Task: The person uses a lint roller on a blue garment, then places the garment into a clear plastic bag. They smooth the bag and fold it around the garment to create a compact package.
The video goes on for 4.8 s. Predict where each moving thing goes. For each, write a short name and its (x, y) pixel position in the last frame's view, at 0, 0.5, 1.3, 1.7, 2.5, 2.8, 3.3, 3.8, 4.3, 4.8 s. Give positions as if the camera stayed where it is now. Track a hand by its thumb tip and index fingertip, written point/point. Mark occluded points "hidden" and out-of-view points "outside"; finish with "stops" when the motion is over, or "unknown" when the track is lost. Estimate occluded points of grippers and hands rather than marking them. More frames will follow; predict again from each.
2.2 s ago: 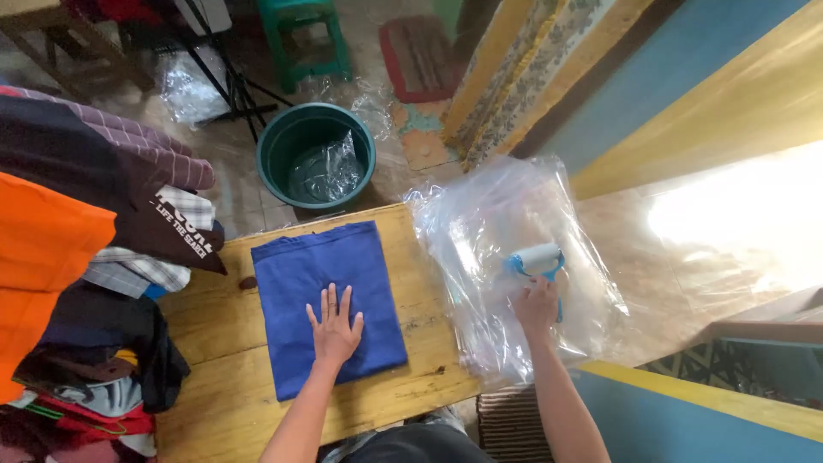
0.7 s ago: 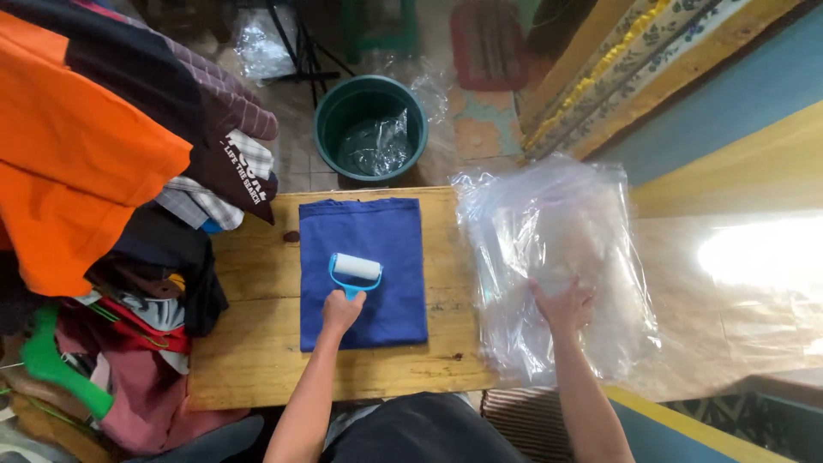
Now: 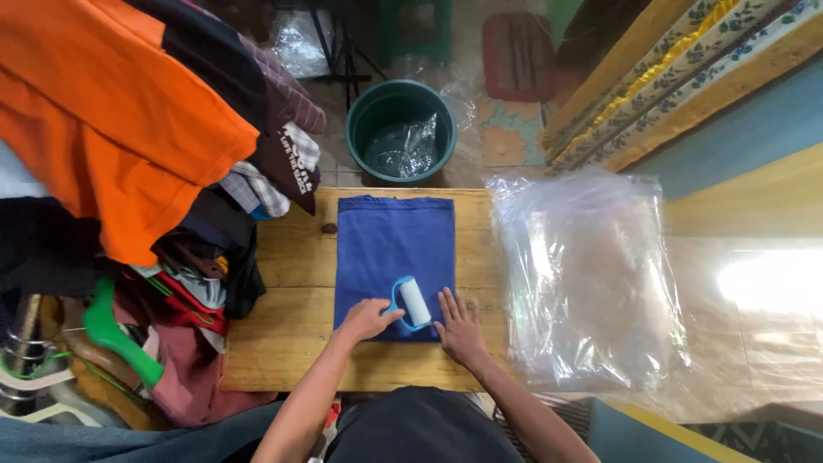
blue folded T-shirt: (395, 266) (395, 266) (395, 266) (395, 266) (395, 266) (395, 266) (395, 266) (395, 266) (397, 275) (371, 264)
blue-handled lint roller: (404, 305) (348, 305) (399, 218) (323, 223) (314, 284) (363, 249) (374, 318) (284, 315) (266, 321) (273, 315)
left hand: (400, 309)/(381, 323) (345, 304)/(328, 319) (393, 210)/(386, 220) (314, 219)/(310, 230) (304, 282)/(303, 284) (354, 245)/(352, 251) (365, 311)/(364, 313) (273, 322)/(276, 329) (284, 343)/(267, 332) (357, 328)/(331, 308)
right hand: (435, 323)/(439, 293) (411, 303)/(423, 275) (418, 229)/(429, 204) (418, 229)/(429, 205) (408, 299)/(424, 272) (407, 314)/(425, 283) (406, 316)/(422, 281) (351, 353)/(346, 333) (338, 345)/(334, 340) (348, 251)/(331, 253)

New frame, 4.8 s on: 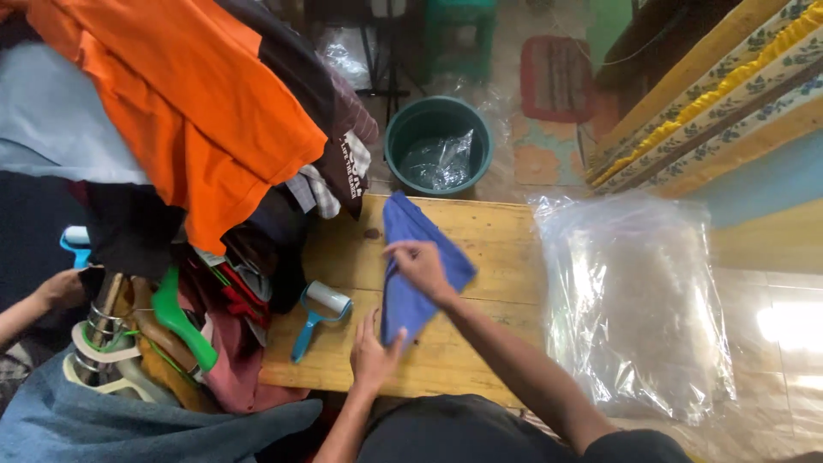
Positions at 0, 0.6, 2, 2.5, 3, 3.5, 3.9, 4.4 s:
blue folded T-shirt: (419, 268) (451, 146) (448, 265) stops
blue-handled lint roller: (320, 311) (320, 311) (320, 311) (321, 309) (452, 301) (366, 272) (422, 241) (424, 242)
left hand: (403, 329)/(376, 308) (389, 127)/(401, 112) (370, 315)/(369, 315) (322, 337)/(291, 324) (436, 301)/(426, 298) (362, 298)/(359, 306) (424, 256)/(417, 264) (426, 264)/(413, 267)
right hand: (400, 253)/(383, 253) (541, 94)/(536, 84) (491, 311)/(490, 298) (478, 315)/(486, 290) (478, 302)/(491, 277) (464, 285)/(477, 255) (461, 296)/(474, 263) (471, 314)/(488, 283)

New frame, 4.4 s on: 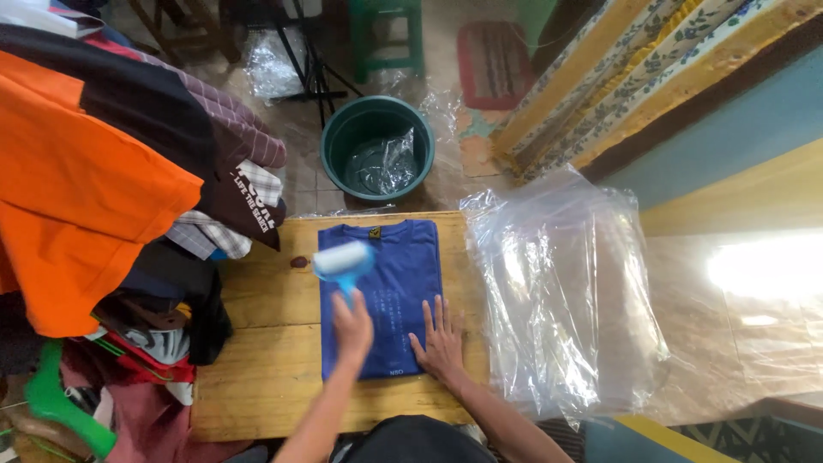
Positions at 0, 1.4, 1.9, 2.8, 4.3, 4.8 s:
blue-handled lint roller: (345, 270) (308, 235) (351, 296) (557, 300) (435, 281) (496, 269)
stack of clear plastic bags: (566, 296) (566, 296) (566, 296) (567, 291) (544, 293) (561, 298)
left hand: (353, 291)/(344, 293) (319, 246)/(315, 249) (357, 319)/(349, 317) (546, 322)/(537, 316) (451, 305)/(443, 309) (514, 294)/(501, 291)
right hand: (409, 334)/(422, 300) (402, 322)/(412, 295) (498, 314)/(523, 287) (642, 301)/(642, 291) (624, 307)/(624, 295) (635, 318)/(645, 318)

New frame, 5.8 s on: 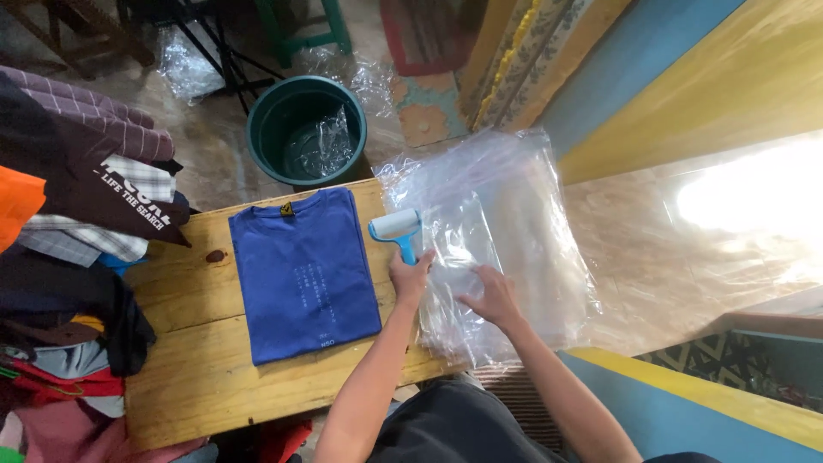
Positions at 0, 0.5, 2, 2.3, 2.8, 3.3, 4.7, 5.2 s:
blue-handled lint roller: (399, 234) (394, 229) (485, 225) (482, 224) (482, 224) (482, 224) (380, 233) (443, 218)
single clear plastic bag: hidden hidden hidden hidden hidden hidden (501, 250) (556, 258)
left hand: (432, 251)/(419, 259) (417, 256)/(410, 259) (500, 258)/(475, 245) (348, 278)/(337, 263) (274, 306)/(258, 280) (264, 306)/(249, 278) (394, 260)/(398, 259) (461, 237)/(461, 240)
right hand: (457, 297)/(468, 269) (491, 271)/(494, 268) (488, 296)/(517, 273) (486, 285)/(509, 263) (303, 304)/(310, 272) (392, 275)/(405, 269) (498, 270)/(500, 266) (658, 260)/(652, 258)

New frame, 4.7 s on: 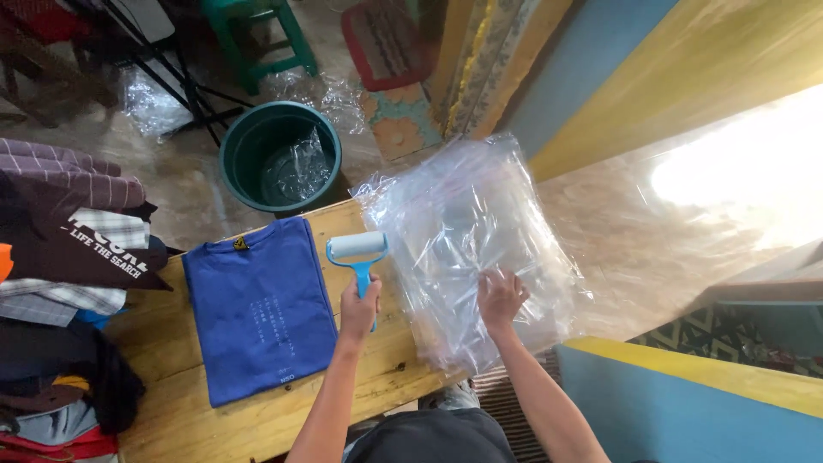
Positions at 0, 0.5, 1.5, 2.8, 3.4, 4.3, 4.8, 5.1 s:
blue-handled lint roller: (360, 257) (421, 234) (458, 240) stops
single clear plastic bag: (482, 257) (532, 262) (303, 312) (253, 322) (276, 309) (267, 301) (222, 284) (280, 249)
left hand: (377, 283)/(381, 281) (440, 252)/(441, 254) (192, 296)/(227, 272) (221, 396)/(227, 392) (236, 399)/(245, 403) (259, 355)/(265, 354) (208, 356)/(151, 354) (198, 322)/(212, 309)
right hand: (481, 277)/(483, 274) (627, 254)/(621, 253) (336, 321)/(337, 317) (254, 313)/(253, 278) (278, 313)/(265, 275) (262, 390)/(263, 361) (264, 276)/(261, 269) (332, 257)/(332, 257)

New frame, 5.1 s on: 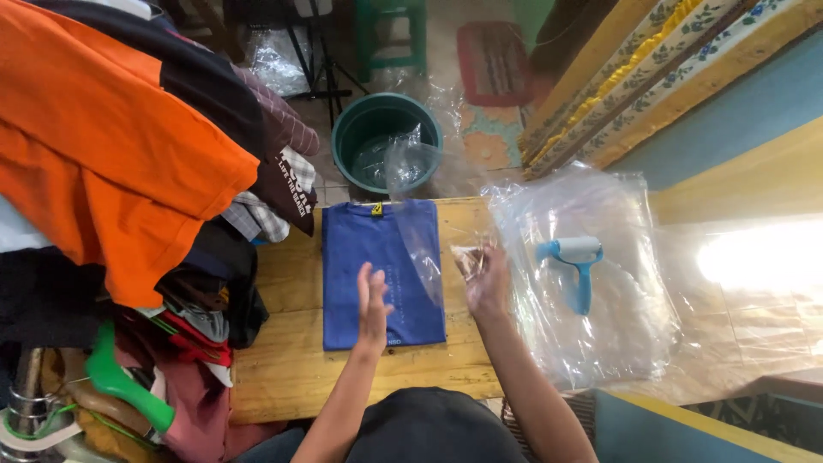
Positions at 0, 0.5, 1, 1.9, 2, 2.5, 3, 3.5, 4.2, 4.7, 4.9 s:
single clear plastic bag: (440, 225) (451, 254) (434, 270) (409, 282) (406, 282) (404, 283) (400, 274) (394, 283) (406, 279) (409, 265) (409, 265)
left hand: (382, 269)/(370, 262) (399, 261)/(410, 260) (368, 249)/(372, 258) (363, 312)/(366, 325) (359, 314)/(362, 328) (361, 322)/(363, 337) (347, 323)/(354, 336) (334, 325)/(342, 342) (350, 314)/(361, 328) (356, 288)/(352, 284) (346, 332)/(344, 301)
right hand: (487, 244)/(486, 244) (485, 290)/(481, 296) (421, 322)/(423, 318) (348, 250)/(349, 230) (344, 252)/(348, 227) (347, 235)/(351, 229) (343, 213)/(350, 206) (428, 258)/(431, 237) (416, 360)/(410, 325) (423, 317)/(421, 313) (421, 274)/(423, 274)

